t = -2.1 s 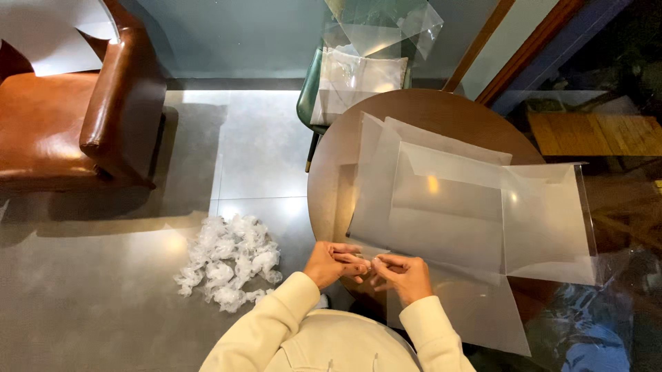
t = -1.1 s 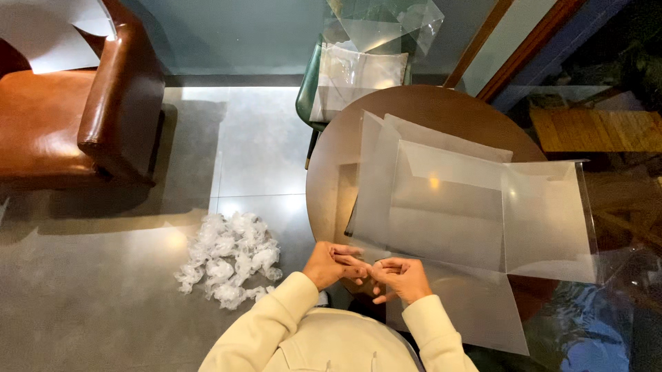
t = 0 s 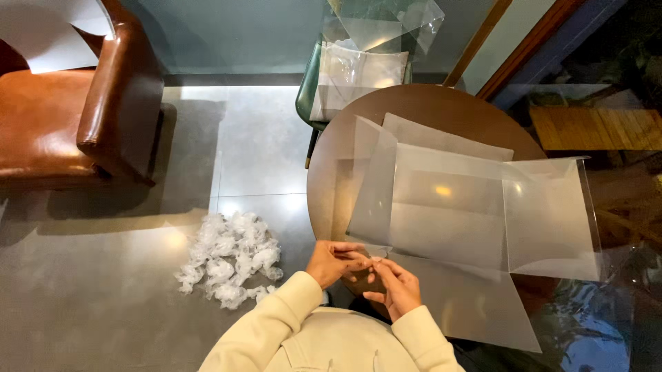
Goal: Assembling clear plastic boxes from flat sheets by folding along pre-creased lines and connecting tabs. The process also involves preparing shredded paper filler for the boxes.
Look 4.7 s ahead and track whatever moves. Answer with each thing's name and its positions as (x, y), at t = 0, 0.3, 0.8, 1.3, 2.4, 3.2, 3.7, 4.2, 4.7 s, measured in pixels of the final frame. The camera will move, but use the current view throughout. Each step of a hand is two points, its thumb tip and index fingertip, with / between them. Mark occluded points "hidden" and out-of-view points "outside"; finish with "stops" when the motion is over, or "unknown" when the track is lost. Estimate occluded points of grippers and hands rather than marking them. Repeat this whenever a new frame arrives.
clear creased plastic box sheet: (455, 219) (455, 219) (455, 220) (451, 220) (454, 221) (460, 222) (462, 219) (448, 228) (437, 225)
thin translucent protective film: hidden hidden hidden hidden (449, 219) (450, 222) (440, 220) stops
left hand: (367, 262)/(365, 250) (367, 261)/(366, 255) (368, 264)/(369, 260) (368, 265)/(367, 262) (370, 262)/(367, 260) (352, 256)/(359, 249) (344, 244)/(346, 248) (347, 203)/(347, 209) (326, 203)/(334, 214)
right hand: (376, 264)/(369, 260) (375, 263)/(368, 259) (374, 261)/(371, 270) (385, 265)/(385, 261) (383, 246)/(381, 246) (383, 242)/(380, 241) (391, 233)/(392, 239) (377, 230)/(370, 222) (406, 200)/(399, 204)

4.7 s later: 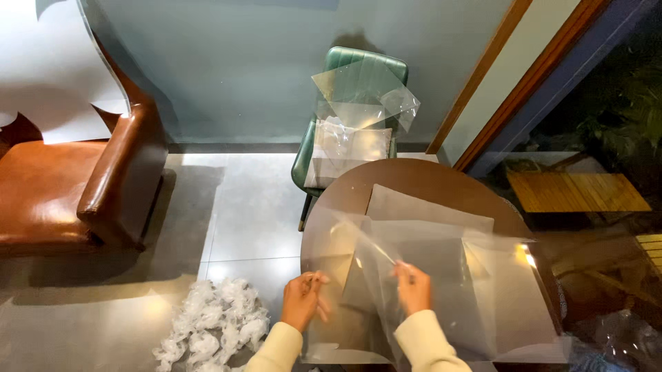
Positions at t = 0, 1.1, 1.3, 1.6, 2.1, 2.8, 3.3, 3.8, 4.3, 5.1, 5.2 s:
clear creased plastic box sheet: (429, 295) (387, 293) (390, 292) (396, 292) (420, 302) (420, 289) (415, 262) (427, 254) (445, 271) (436, 263) (436, 259)
thin translucent protective film: (429, 289) (434, 282) (442, 287) (451, 290) (426, 282) (437, 270) (464, 265) (490, 270) (470, 278) (470, 265) (474, 258)
left hand: (321, 273)/(329, 284) (287, 256)/(286, 268) (294, 248)/(291, 260) (299, 240)/(295, 253) (325, 253)/(328, 236) (363, 210)/(357, 217) (379, 179)/(370, 196) (367, 169)/(361, 186) (352, 192)/(343, 179) (389, 207)/(381, 214) (387, 205)/(382, 210)
right hand: (399, 268)/(392, 271) (465, 265)/(472, 262) (482, 263)/(492, 263) (496, 277)/(513, 278) (424, 273)/(424, 279) (428, 253)/(417, 253) (446, 254)/(434, 253) (521, 240)/(502, 245) (461, 279)/(459, 271) (498, 240)/(493, 242) (503, 238)/(500, 237)

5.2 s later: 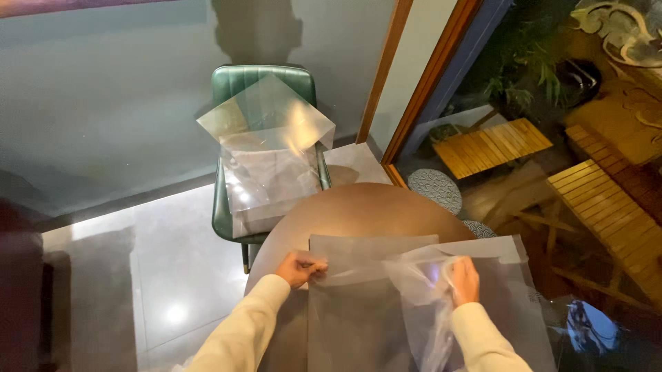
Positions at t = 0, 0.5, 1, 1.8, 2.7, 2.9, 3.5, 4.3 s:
clear creased plastic box sheet: (393, 315) (389, 305) (371, 324) (382, 323) (393, 362) (392, 368) (386, 353) (388, 334)
thin translucent protective film: (429, 298) (459, 304) (450, 319) (429, 351) outside outside (417, 354) (436, 348)
left hand: (326, 265)/(323, 272) (312, 254)/(312, 259) (310, 268)/(290, 251) outside outside outside outside outside
right hand: (452, 268)/(448, 267) (498, 297)/(499, 306) (460, 351)/(464, 340) (425, 369)/(431, 329) outside outside outside outside

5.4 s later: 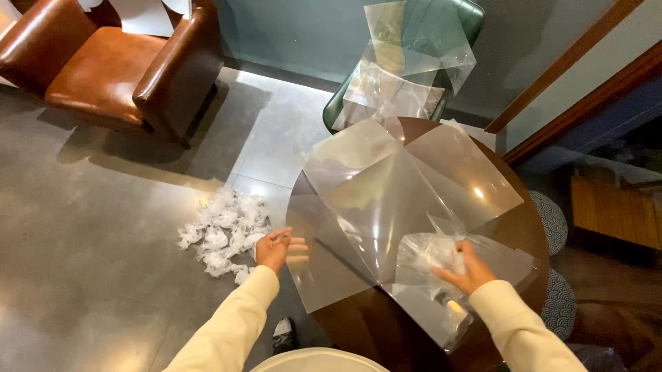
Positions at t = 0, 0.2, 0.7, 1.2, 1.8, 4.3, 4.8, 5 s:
clear creased plastic box sheet: (388, 217) (384, 216) (390, 219) (389, 220) (396, 208) (392, 203) stops
thin translucent protective film: (434, 269) (428, 271) (427, 261) (426, 265) (442, 279) (383, 210) (267, 263) (293, 278)
left hand: (288, 234)/(290, 230) (290, 239)/(290, 234) (379, 293)/(381, 314) (375, 287)/(378, 289) (348, 261)/(356, 261) (364, 234)/(400, 214) (270, 263)/(252, 231) (289, 280)/(299, 253)
right hand: (435, 275)/(453, 254) (422, 301)/(431, 263) (402, 311)/(392, 288) (412, 304)/(401, 300) (449, 294)/(438, 299) (400, 257)/(400, 237) (386, 313)/(388, 302) (374, 312)/(370, 303)

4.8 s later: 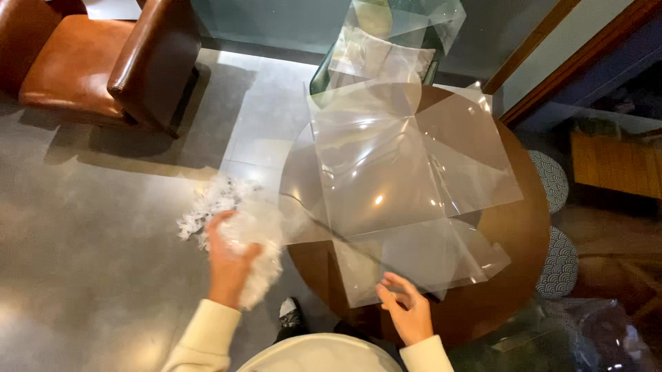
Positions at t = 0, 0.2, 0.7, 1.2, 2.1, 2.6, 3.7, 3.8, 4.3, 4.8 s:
thin translucent protective film: (253, 248) (282, 261) (309, 269) (365, 279) (406, 276) (413, 276) (408, 272) (407, 270) (388, 264) (323, 284)
left hand: (257, 248)/(235, 217) (279, 263)/(287, 235) (309, 267)/(316, 255) (362, 284)/(361, 279) (396, 277)/(396, 276) (403, 278)/(409, 274) (397, 275)/(403, 273) (398, 274)/(404, 269) (379, 260)/(377, 249) (314, 284)/(315, 281)
right hand: (380, 287)/(382, 276) (369, 287)/(365, 278) (448, 269)/(452, 259) (505, 248)/(492, 242) (488, 269)/(486, 263) (489, 263)/(488, 258) (486, 266)/(484, 263) (484, 268)/(484, 266) (441, 240)/(444, 238) (324, 308)/(325, 309)

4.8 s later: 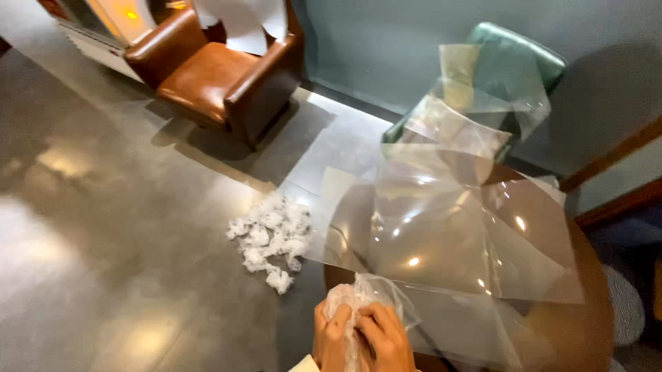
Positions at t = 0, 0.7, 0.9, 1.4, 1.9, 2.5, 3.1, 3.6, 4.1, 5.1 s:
thin translucent protective film: (357, 308) (318, 297) (315, 298) (290, 295) (258, 271) (289, 287) (297, 322) (290, 302) stops
left hand: (343, 310)/(345, 308) (202, 350)/(223, 310) outside/(142, 342) outside/(50, 356) (100, 297)/(118, 301) (133, 368)/(134, 317) (170, 311)/(173, 331) (107, 301)/(147, 266) (176, 314)/(195, 296) (303, 230)/(306, 233)
right hand: (354, 327)/(354, 329) (224, 312)/(232, 305) (204, 315)/(213, 307) (168, 317)/(171, 311) (110, 341)/(153, 312) (133, 320)/(145, 285) (212, 330)/(203, 325) (257, 340)/(263, 340) outside (420, 328)/(416, 314)

